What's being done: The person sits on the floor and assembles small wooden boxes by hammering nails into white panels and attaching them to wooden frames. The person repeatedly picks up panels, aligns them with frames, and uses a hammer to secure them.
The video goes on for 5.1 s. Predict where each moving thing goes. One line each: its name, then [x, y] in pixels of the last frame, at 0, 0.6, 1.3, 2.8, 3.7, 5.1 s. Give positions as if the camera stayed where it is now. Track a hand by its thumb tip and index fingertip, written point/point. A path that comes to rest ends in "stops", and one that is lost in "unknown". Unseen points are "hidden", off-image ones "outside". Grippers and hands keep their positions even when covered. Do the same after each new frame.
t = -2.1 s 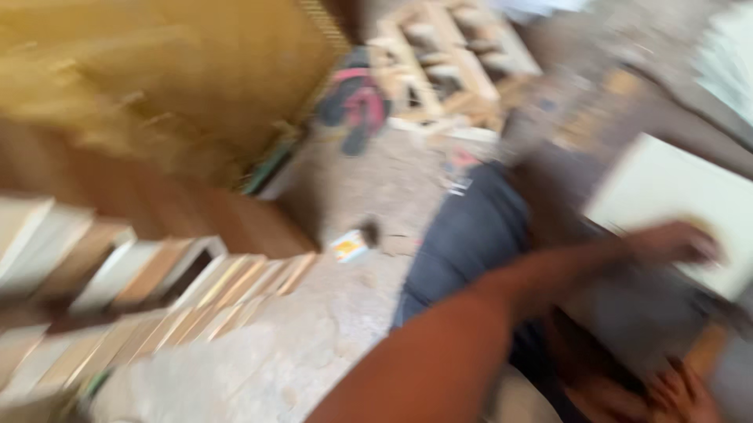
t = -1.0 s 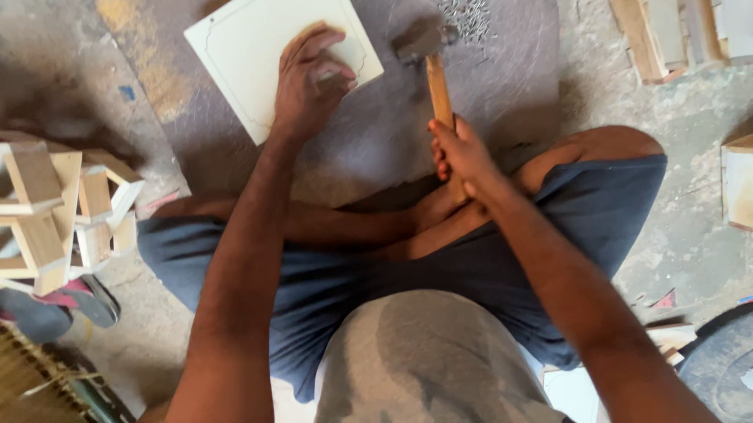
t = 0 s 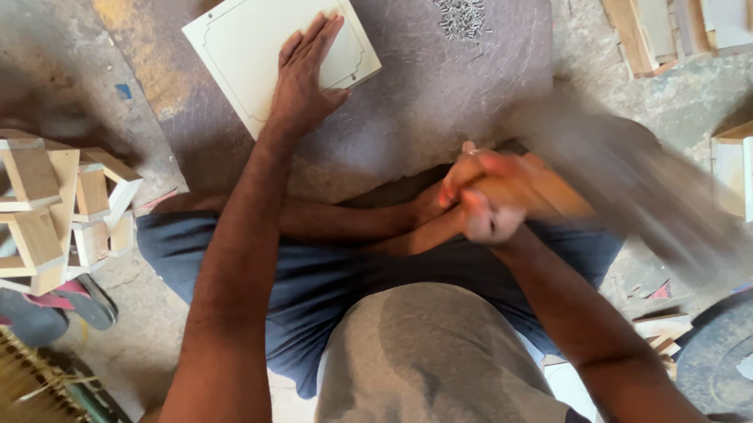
wooden-handled hammer: [553, 194] [423, 170] [408, 163] [391, 146] [413, 73] [473, 198]
wooden box with white panel: [282, 49] [282, 49] [282, 49] [282, 49] [282, 49] outside
small metal nail: hidden hidden [430, 43] [275, 119] [275, 119] hidden
left hand: [346, 95]/[337, 22] [395, 66]/[389, 37] [430, 49]/[430, 42] [279, 129]/[241, 72] [266, 130]/[238, 67] [501, 170]/[483, 90]
right hand: [470, 195]/[476, 165] [425, 201]/[432, 201] [405, 186]/[417, 188] [381, 199]/[378, 171] [397, 124]/[412, 116] outside

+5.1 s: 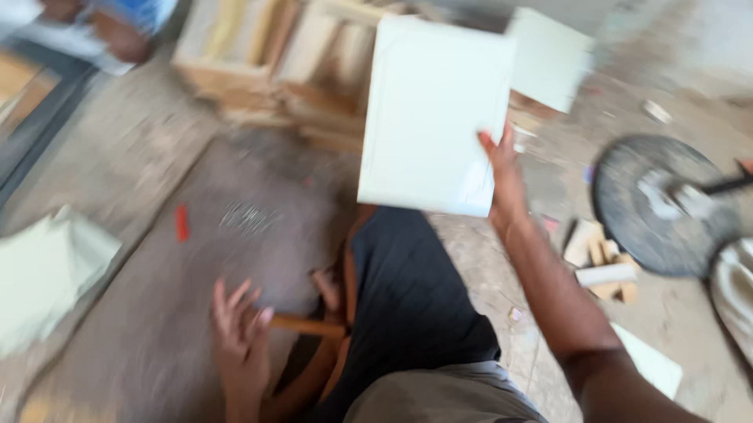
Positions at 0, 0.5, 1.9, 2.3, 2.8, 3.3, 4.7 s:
wooden-handled hammer: [300, 325] [300, 325] [286, 342] [324, 319] [316, 352] hidden [361, 341]
wooden box with white panel: [435, 118] [551, 56] hidden hidden hidden hidden hidden
slatted wooden box frame: hidden hidden [131, 386] [196, 355] [188, 382] [217, 356] [190, 362]
white panel with printed border: [35, 276] [35, 276] [35, 276] [35, 276] [35, 276] [25, 296] [181, 352]
left hand: [264, 315]/[222, 287] [272, 355]/[247, 337] outside [150, 386]/[128, 370] outside [150, 413]/[153, 411] outside
right hand: [486, 133]/[493, 111] [577, 76]/[584, 79] [296, 374]/[282, 337] [337, 356]/[327, 323] [243, 353]/[237, 335] [45, 307]/[84, 257] [237, 352]/[237, 337]

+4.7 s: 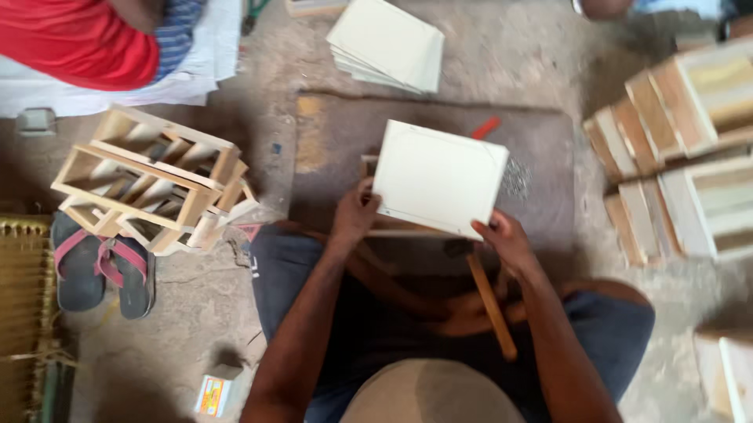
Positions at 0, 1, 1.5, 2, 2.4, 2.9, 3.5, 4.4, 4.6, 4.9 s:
wooden-handled hammer: [488, 298] [488, 298] [488, 298] [488, 298] [488, 298] [488, 298] [488, 298] [508, 251] [491, 244] [582, 264]
white panel with printed border: [439, 179] [412, 181] [425, 178] [417, 184] [419, 182] [426, 183] [428, 179] [435, 174] stops
small metal nail: hidden hidden hidden hidden [507, 148] [487, 150] [483, 203] [483, 213] [482, 214] [495, 204]
left hand: [382, 203]/[372, 185] [373, 222]/[373, 207] [433, 220]/[427, 188] [523, 191]/[514, 190] [471, 151]/[478, 149] [461, 156]/[461, 151] [456, 208]/[456, 205] [458, 219]/[460, 217] [459, 221]/[460, 216] [456, 226]/[470, 186]
right hand: [474, 226]/[471, 217] [460, 223]/[462, 208] [462, 229]/[465, 211] [461, 233]/[465, 221] [462, 232]/[468, 214] [470, 227]/[474, 212] [471, 223]/[476, 208] [510, 278]/[518, 259] [498, 265]/[506, 250] [546, 282]/[551, 253]

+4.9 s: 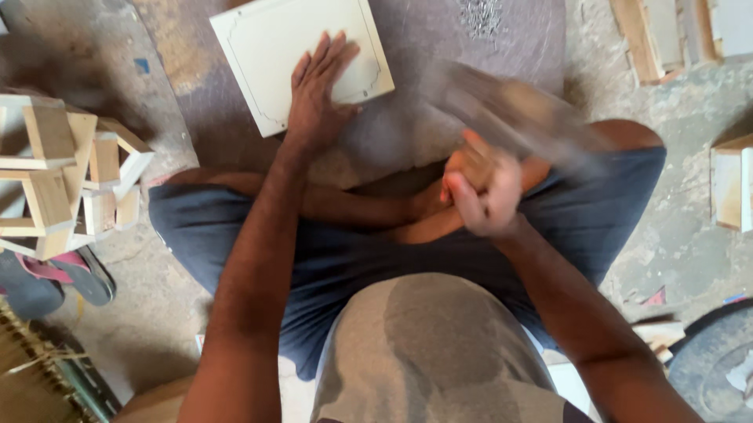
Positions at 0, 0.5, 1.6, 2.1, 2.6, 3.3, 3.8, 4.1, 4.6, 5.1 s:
wooden-handled hammer: [500, 135] [447, 123] [419, 159] [424, 155] [424, 159] [393, 157] [352, 131] [431, 168] [344, 132] [391, 162]
slatted wooden box frame: [302, 59] [302, 59] [302, 59] [302, 59] [302, 59] [302, 59] [302, 59] [302, 59] [302, 59] [326, 58]
white panel with printed border: [302, 55] [302, 55] [302, 55] [302, 55] [302, 55] [302, 55] [302, 55] [302, 55] [302, 55] [324, 54]
small metal nail: hidden hidden hidden [454, 29] [266, 101] [302, 108] [303, 103] [303, 99] hidden hidden
left hand: [356, 116]/[353, 55] [357, 118]/[348, 47] [458, 45]/[455, 37] [457, 24]/[459, 19] [259, 110]/[262, 97] [301, 113]/[305, 109] [302, 113]/[303, 104] [296, 113]/[270, 48] [293, 116]/[269, 54] [313, 15]/outside
right hand: [450, 176]/[451, 136] [437, 157]/[449, 152] [409, 179]/[423, 173] [414, 172]/[428, 164] [413, 173]/[423, 170] [395, 177]/[404, 181] [368, 155]/[372, 133] [391, 182]/[397, 187] [375, 156]/[379, 141] [396, 187]/[404, 189]

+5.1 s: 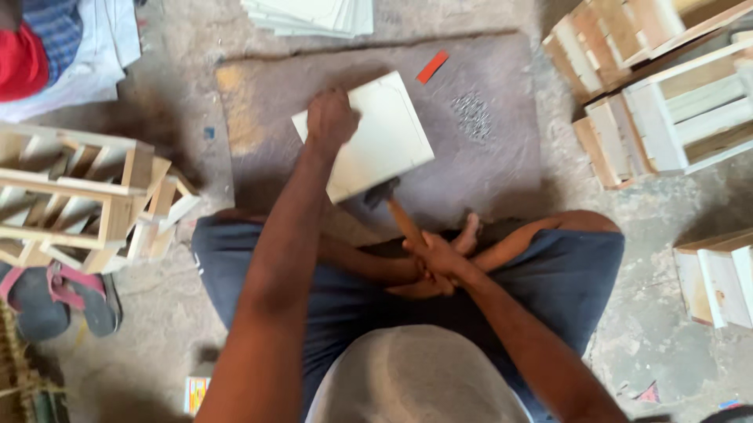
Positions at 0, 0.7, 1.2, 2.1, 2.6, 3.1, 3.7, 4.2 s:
wooden-handled hammer: [406, 226] [444, 186] [465, 227] [490, 202] [473, 209] [473, 209] [473, 209] hidden
slatted wooden box frame: [365, 140] [347, 140] [349, 147] [342, 162] [341, 155] [348, 141] stops
white panel with printed border: [365, 136] [361, 162] [349, 144] [341, 159] [341, 151] [347, 138] stops
small metal nail: hidden hidden hidden hidden hidden hidden [444, 123] [378, 150]
left hand: [361, 110]/[345, 90] [365, 165]/[336, 121] [352, 173]/[359, 174] [304, 193]/[294, 194] [307, 192]/[298, 194] [375, 153]/[357, 125] [447, 125]/[442, 122] [373, 152]/[377, 147]
right hand: [407, 249]/[413, 254] [439, 209]/[450, 192] [448, 233]/[452, 232] [449, 209]/[448, 218] [435, 195]/[444, 183] [411, 161]/[422, 165] [415, 160]/[417, 158] [406, 155]/[415, 163]

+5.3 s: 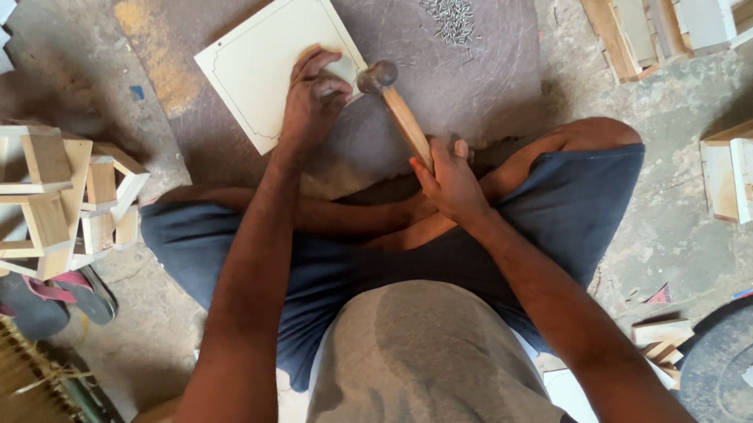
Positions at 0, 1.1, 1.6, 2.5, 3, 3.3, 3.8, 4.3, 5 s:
wooden-handled hammer: [406, 123] [394, 126] [425, 161] [388, 142] [346, 166] [303, 160] [301, 142] [348, 146] [431, 225]
slatted wooden box frame: [284, 72] [284, 72] [284, 72] [284, 72] [284, 72] [284, 72] [284, 72] [275, 54] [365, 107]
white panel with printed border: [282, 69] [282, 69] [282, 69] [282, 69] [282, 69] [282, 69] [282, 69] [274, 50] [374, 109]
small metal nail: [349, 93] hidden hidden hidden [331, 62] [331, 62] hidden hidden hidden
small metal nail: hidden hidden hidden [225, 123] [275, 115] [278, 117] [275, 123] hidden hidden
left hand: [345, 101]/[345, 95] [344, 109]/[332, 43] [404, 57]/[407, 42] [209, 120]/[212, 113] [277, 125]/[275, 119] [279, 127]/[276, 124] [277, 136]/[244, 77] [277, 136]/[245, 89] [330, 141]/[298, 84]
right hand: [413, 167]/[426, 162] [400, 152]/[409, 140] [416, 185]/[422, 193] [388, 143]/[384, 151] [367, 185]/[380, 181] [341, 183]/[348, 166] [352, 176]/[356, 156] [370, 173]/[381, 171] [426, 143]/[442, 111]

